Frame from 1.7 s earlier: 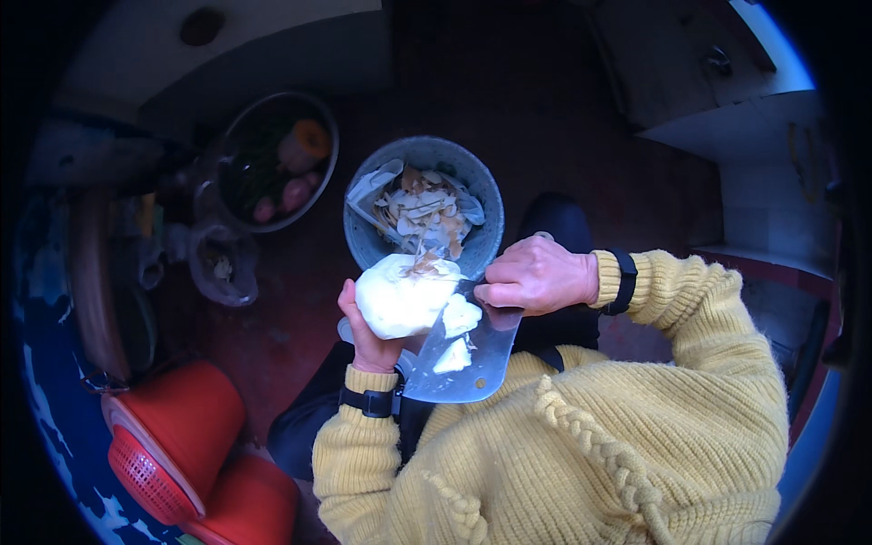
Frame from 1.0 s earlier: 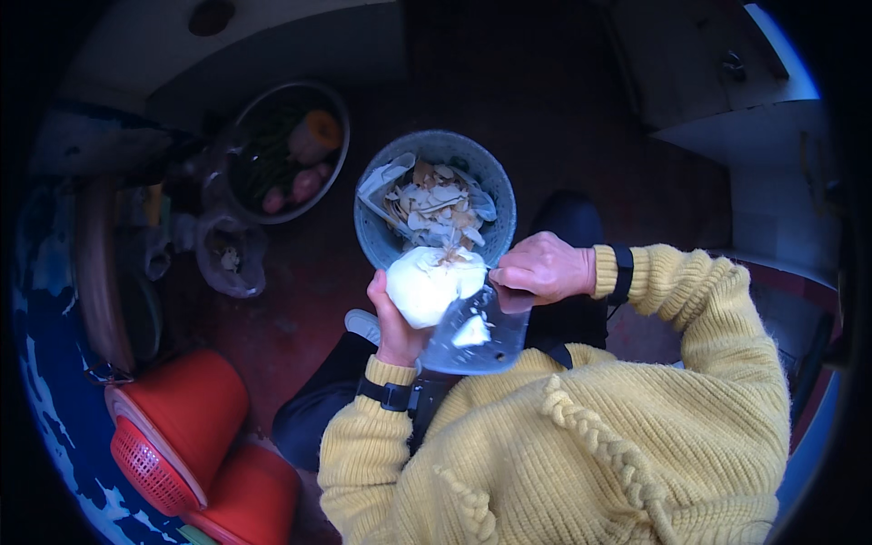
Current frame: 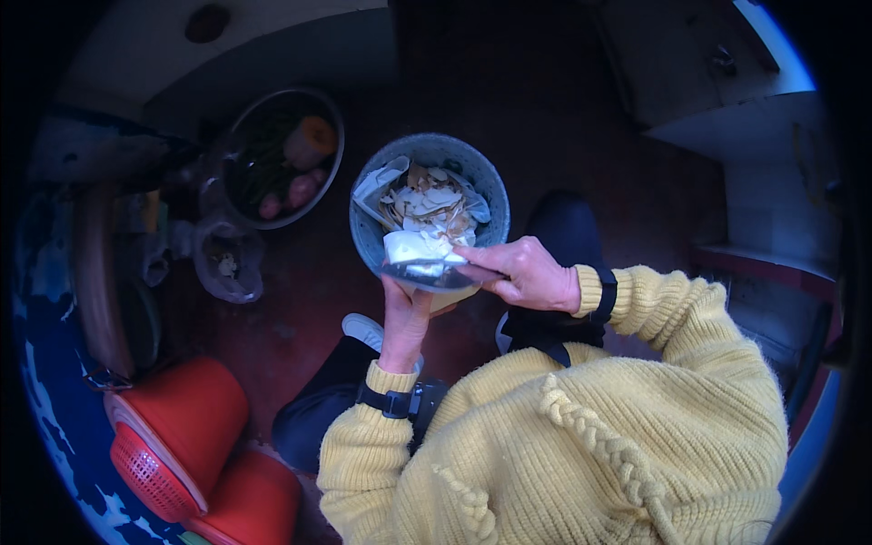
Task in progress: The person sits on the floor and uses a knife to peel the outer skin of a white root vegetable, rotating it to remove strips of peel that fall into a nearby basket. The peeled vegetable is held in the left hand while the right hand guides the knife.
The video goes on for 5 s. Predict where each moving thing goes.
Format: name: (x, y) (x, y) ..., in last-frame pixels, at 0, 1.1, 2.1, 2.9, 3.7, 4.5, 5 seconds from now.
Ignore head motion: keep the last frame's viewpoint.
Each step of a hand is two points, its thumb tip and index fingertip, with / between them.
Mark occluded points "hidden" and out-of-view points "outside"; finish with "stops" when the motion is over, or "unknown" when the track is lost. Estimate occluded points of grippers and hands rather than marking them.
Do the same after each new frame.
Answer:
white root vegetable: (420, 253) (419, 280) (407, 283) (408, 276) (415, 270) (416, 294) (424, 298)
steel cleaver with wooden handle: (433, 274) (415, 214) (461, 344) (449, 305) (447, 299) (453, 238) (456, 199)
left hand: (412, 272)/(410, 249) (376, 268)/(413, 254) (344, 274)/(409, 248) (357, 275)/(402, 246) (363, 270)/(401, 246) (354, 277)/(399, 250) (352, 284)/(403, 257)
right hand: (475, 281)/(457, 253) (457, 241)/(455, 239) (509, 304)/(503, 296) (494, 281)/(491, 270) (482, 275)/(465, 260) (496, 265)/(486, 264) (474, 237)/(487, 255)

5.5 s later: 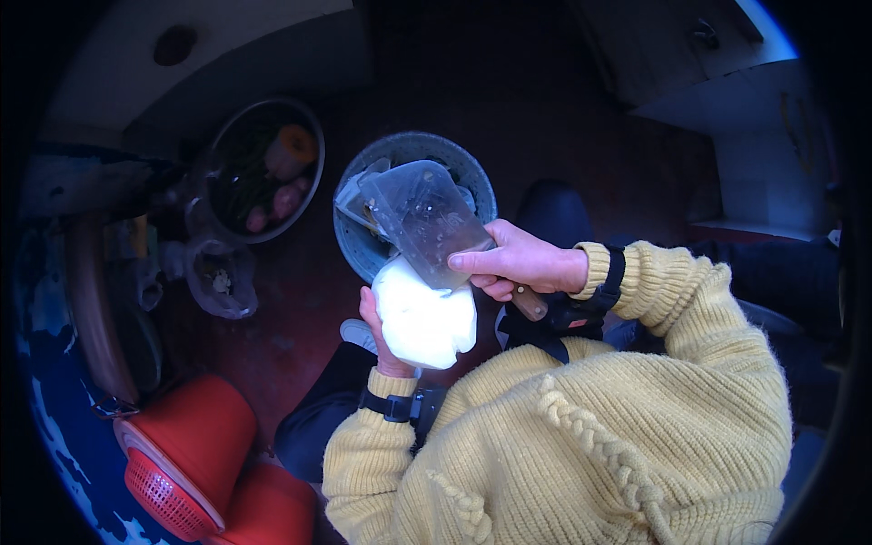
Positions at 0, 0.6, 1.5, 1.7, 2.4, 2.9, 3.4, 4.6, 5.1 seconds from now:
white root vegetable: (424, 315) (442, 327) (408, 280) (403, 277) (416, 288) (436, 269) (453, 275) stops
steel cleaver with wooden handle: (426, 222) (416, 256) (422, 350) (413, 339) (393, 277) (427, 189) (413, 221) (414, 160) (422, 143)
left hand: (350, 289)/(416, 260) (384, 281)/(439, 264) (355, 288)/(411, 259) (360, 287)/(398, 256) (361, 288)/(379, 257) (382, 268)/(407, 249) (384, 261)/(439, 235) (395, 263)/(442, 241) (391, 265)/(439, 243)
right hand: (454, 262)/(467, 276) (457, 288)/(461, 285) (463, 323)/(471, 309) (457, 321)/(461, 305) (441, 286)/(441, 271) (465, 219)/(448, 202) (447, 249)/(409, 226) (440, 196)/(428, 192) (449, 178)/(441, 173)

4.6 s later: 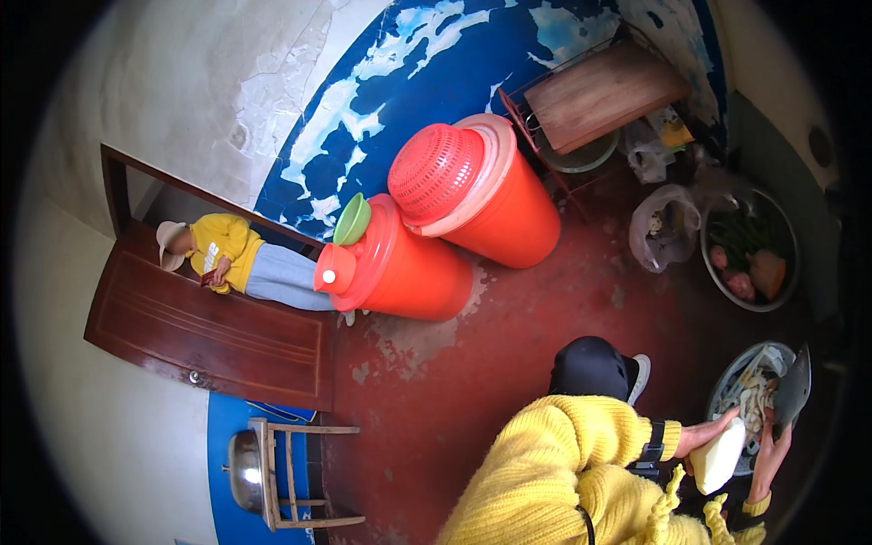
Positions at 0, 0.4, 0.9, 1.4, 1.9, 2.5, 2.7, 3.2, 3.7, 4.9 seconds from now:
white root vegetable: (718, 455) (717, 453) (717, 453) (718, 452) (718, 450) (724, 447) (723, 437) (725, 431) (749, 402) (731, 412)
steel cleaver with wooden handle: (792, 390) (798, 390) (798, 387) (792, 389) (778, 395) (776, 409) (784, 399) (777, 422) (739, 440) (738, 429)
left hand: (735, 406)/(736, 434) (734, 403)/(735, 432) (733, 402)/(735, 431) (733, 401)/(734, 432) (732, 399)/(738, 427) (732, 399)/(743, 423) (734, 390)/(743, 416) (723, 422)/(733, 415) (728, 419)/(736, 406) (721, 423)/(723, 400)
right hand: (770, 421)/(771, 410) (777, 422)/(780, 414) (779, 422)/(778, 421) (774, 424)/(773, 421) (760, 427)/(762, 419) (753, 440)/(751, 432) (759, 434)/(758, 429) (757, 462)/(769, 453) (744, 466)/(760, 451) (744, 457)/(750, 456)

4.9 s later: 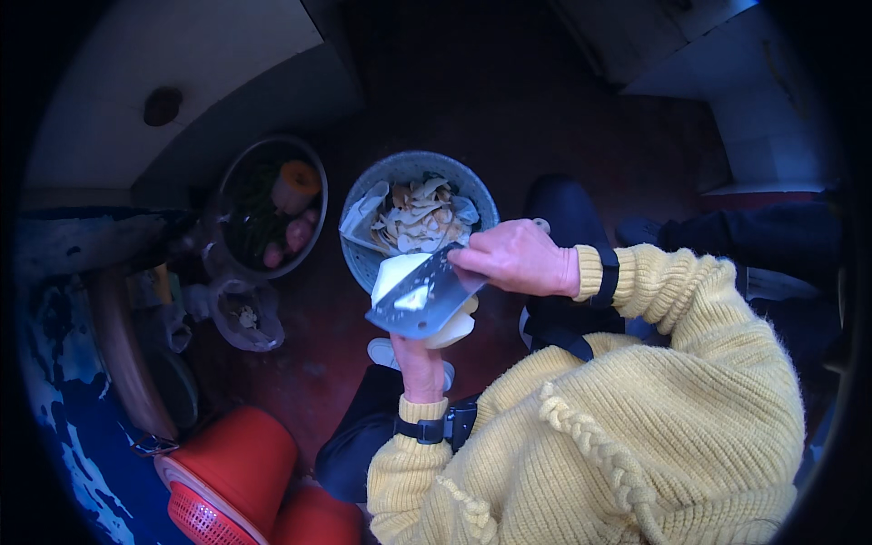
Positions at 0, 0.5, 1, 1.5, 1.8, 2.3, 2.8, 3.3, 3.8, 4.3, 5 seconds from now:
white root vegetable: (411, 289) (431, 301) (432, 304) (427, 307) (437, 315) (418, 305) (405, 295) (412, 304) (419, 306) (407, 315) (413, 316)
steel cleaver with wooden handle: (426, 293) (429, 293) (415, 225) (426, 202) (412, 220) (412, 190) (433, 340) (402, 200) (391, 217) (404, 248) (417, 208)
left hand: (415, 321)/(400, 293) (414, 324)/(415, 295) (421, 328)/(413, 291) (415, 334)/(409, 296) (412, 332)/(423, 297) (387, 324)/(406, 289) (403, 325)/(416, 301) (401, 327)/(395, 295) (410, 325)/(396, 294) (394, 346)/(388, 304) (407, 347)/(392, 303)
right hand: (470, 270)/(470, 260) (469, 271)/(457, 258) (463, 237)/(460, 232) (454, 240)/(461, 250) (457, 259)/(472, 267) (445, 241)/(440, 244) (461, 304)/(460, 293) (430, 241)/(428, 248) (428, 244)/(422, 237) (451, 273)/(449, 274) (439, 247)/(449, 267)

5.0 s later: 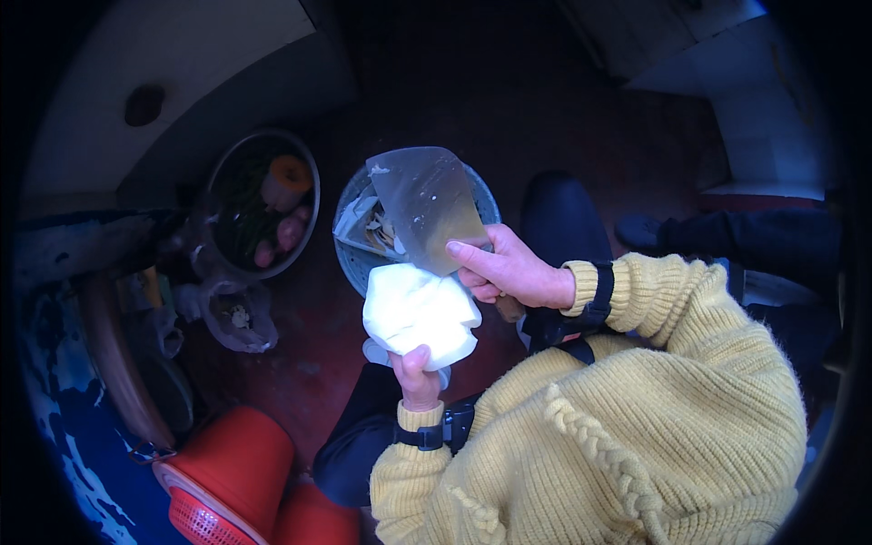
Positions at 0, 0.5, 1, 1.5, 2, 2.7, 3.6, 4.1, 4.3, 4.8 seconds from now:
white root vegetable: (420, 316) (427, 312) (404, 299) (408, 298) (414, 307) (390, 315) (398, 308) (400, 322) (401, 321) (412, 317)
steel cleaver with wooden handle: (428, 207) (396, 291) (443, 356) (408, 339) (401, 205) (449, 312) (456, 347) (472, 361) (471, 358) (449, 306)
left hand: (415, 349)/(397, 302) (406, 335)/(411, 296) (408, 337)/(414, 303) (411, 336)/(407, 308) (405, 329)/(399, 294) (374, 345)/(380, 292) (379, 343)/(395, 287) (377, 348)/(401, 288) (373, 346)/(402, 288) (378, 336)/(396, 292)
right hand: (451, 248)/(460, 269) (450, 286)/(444, 276) (469, 316)/(475, 301) (453, 311)/(456, 297) (429, 240)/(424, 245) (480, 284)/(486, 278) (494, 302)/(501, 296) (500, 305)/(490, 301) (502, 304)/(490, 299) (494, 283)/(486, 279)

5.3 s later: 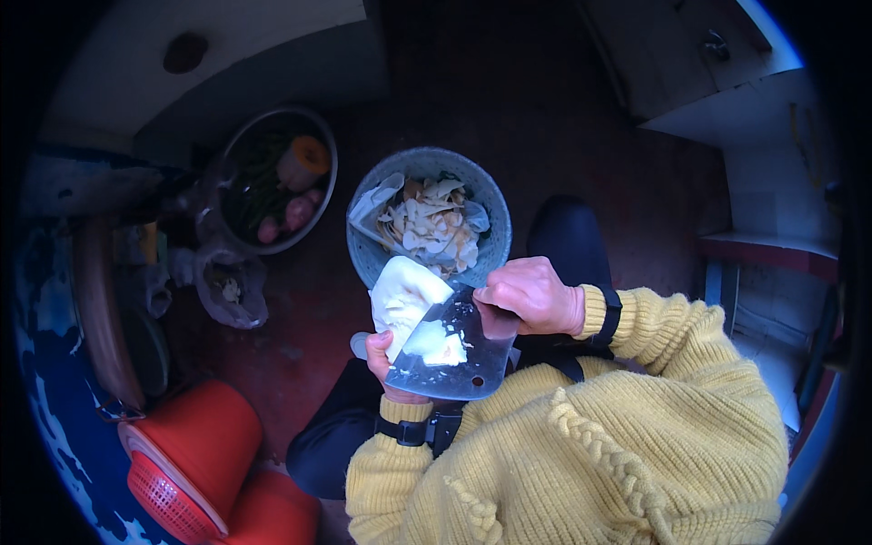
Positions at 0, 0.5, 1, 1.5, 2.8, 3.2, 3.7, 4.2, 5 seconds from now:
white root vegetable: (406, 302) (408, 302) (422, 307) (430, 320) (404, 301) (418, 317) (426, 313) (422, 319) (447, 338)
steel cleaver with wooden handle: (454, 347) (420, 310) (439, 320) (437, 247) (451, 347) (450, 302) (460, 219) (442, 209) (455, 273)
left hand: (381, 334)/(413, 288) (371, 328)/(394, 296) (381, 324)/(412, 290) (396, 335)/(412, 296) (379, 331)/(403, 282) (390, 329)/(399, 292) (391, 324)/(411, 288) (377, 327)/(404, 289) (399, 314)/(432, 301)
right hand: (490, 309)/(484, 298) (474, 312)/(482, 298) (473, 307)/(448, 269) (477, 271)/(464, 269) (495, 313)/(485, 303) (496, 288)/(491, 280) (488, 253)/(503, 271) (485, 230)/(502, 257) (495, 279)/(493, 278)

